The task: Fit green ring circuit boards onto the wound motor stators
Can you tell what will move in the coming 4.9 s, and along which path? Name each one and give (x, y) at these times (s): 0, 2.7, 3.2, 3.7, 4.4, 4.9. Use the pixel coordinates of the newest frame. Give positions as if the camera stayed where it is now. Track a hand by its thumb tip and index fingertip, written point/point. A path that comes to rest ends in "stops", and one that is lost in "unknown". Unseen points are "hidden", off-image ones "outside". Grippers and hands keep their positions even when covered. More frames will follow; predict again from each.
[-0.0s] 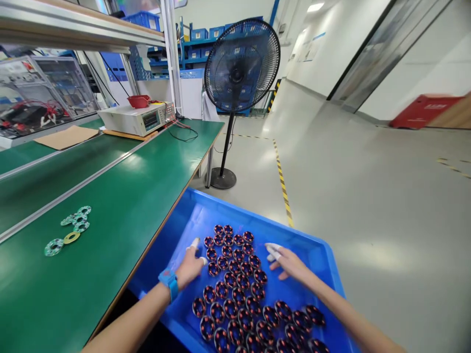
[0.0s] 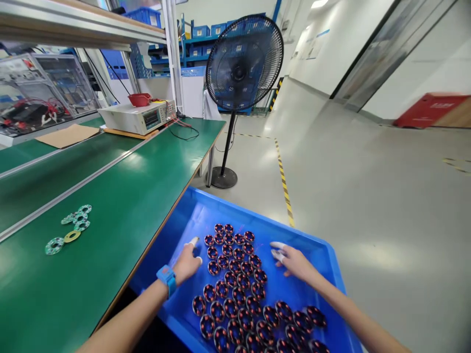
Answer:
bunch of wound motor stators: hidden hidden (44, 336) outside stops

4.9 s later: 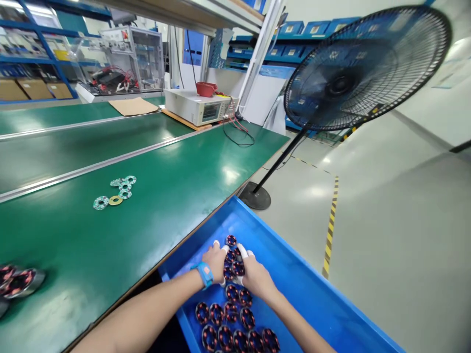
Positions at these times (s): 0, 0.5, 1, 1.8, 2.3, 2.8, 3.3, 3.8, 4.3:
bunch of wound motor stators: (234, 263) (237, 237) (91, 236) (83, 238) stops
bunch of wound motor stators: hidden hidden hidden hidden hidden (241, 274) (234, 252) (244, 263) (164, 219)
left hand: (224, 288)/(227, 250) (217, 259)/(221, 228) (60, 281)/(68, 229) (197, 291)/(200, 285) (199, 327)/(219, 274) (218, 291)/(221, 243) (219, 267)/(232, 235) (235, 287)/(237, 248) (154, 246)/(160, 204)
right hand: (239, 275)/(237, 244) (233, 247)/(233, 215) (87, 255)/(89, 218) outside (280, 350)/(281, 312) (256, 288)/(257, 244) (238, 263)/(235, 234) (244, 270)/(241, 244) (163, 232)/(160, 204)

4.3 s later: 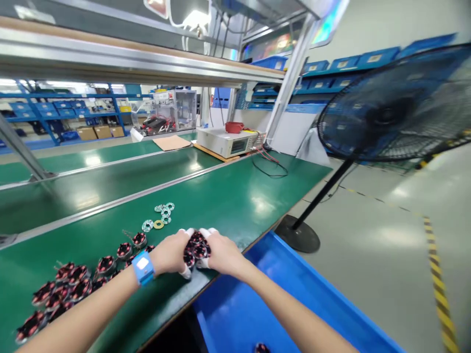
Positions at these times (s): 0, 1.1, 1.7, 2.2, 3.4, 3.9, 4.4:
bunch of wound motor stators: (197, 249) (176, 242) stops
bunch of wound motor stators: hidden outside (273, 334) (264, 341) (105, 278) stops
left hand: (192, 275)/(197, 233) outside/(270, 314) outside/(265, 301) outside/(243, 288) unknown
right hand: (200, 262)/(197, 233) outside/(279, 325) outside/(275, 320) unknown

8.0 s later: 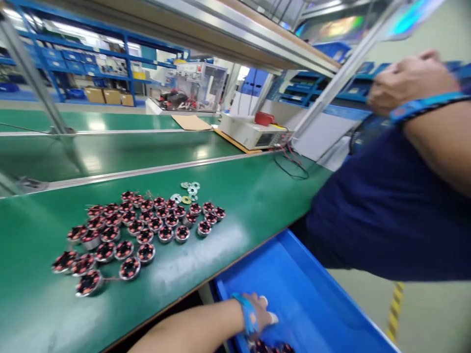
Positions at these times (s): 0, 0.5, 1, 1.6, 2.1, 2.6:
bunch of wound motor stators: hidden (289, 348) (293, 327) (180, 243) (176, 250) hidden
left hand: outside/(275, 325) outside/(282, 328) (275, 326)/(279, 313) (161, 266)/(170, 225) (167, 267)/(174, 245) outside/(277, 352)

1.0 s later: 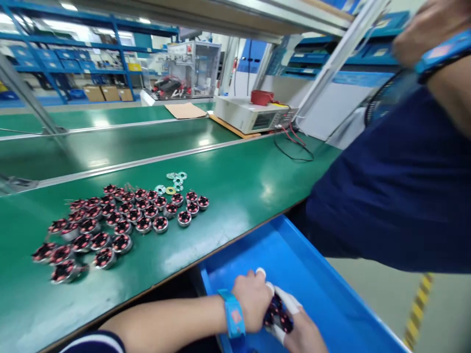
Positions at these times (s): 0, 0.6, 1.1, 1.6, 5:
bunch of wound motor stators: (278, 312) (155, 233) (151, 240) hidden hidden
left hand: (256, 311)/(263, 299) (137, 257)/(142, 216) (143, 257)/(148, 235) (228, 345)/(243, 339) (74, 169)/(100, 176)
right hand: (271, 315)/(268, 288) (180, 241)/(172, 217) unknown

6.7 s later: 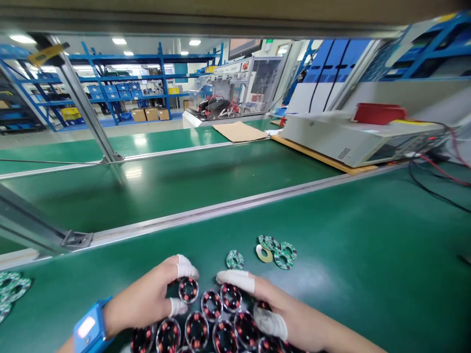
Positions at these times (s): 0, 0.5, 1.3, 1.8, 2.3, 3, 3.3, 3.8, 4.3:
wound motor stator: (188, 289) (184, 251) (189, 260) (190, 260) (191, 260) (186, 262) (184, 265) (190, 261) (194, 262)
green ring circuit board: (235, 260) (235, 260) (235, 260) (228, 248) (238, 230) (213, 236) (196, 248) (207, 234) (196, 257)
left hand: (182, 302)/(198, 278) (188, 263)/(190, 234) (193, 267)/(194, 261) (176, 255)/(184, 236) (182, 252)/(186, 241) (186, 246)/(190, 249) (188, 246)/(189, 260) (200, 279)/(188, 251) (197, 270)/(186, 262)
right hand: (252, 323)/(220, 276) (214, 343)/(183, 299) (193, 299)/(191, 299) (233, 243)/(224, 250) (237, 225)/(229, 216) (210, 232)/(208, 223) (195, 247)/(189, 233) (199, 245)/(203, 235) (199, 265)/(191, 246)

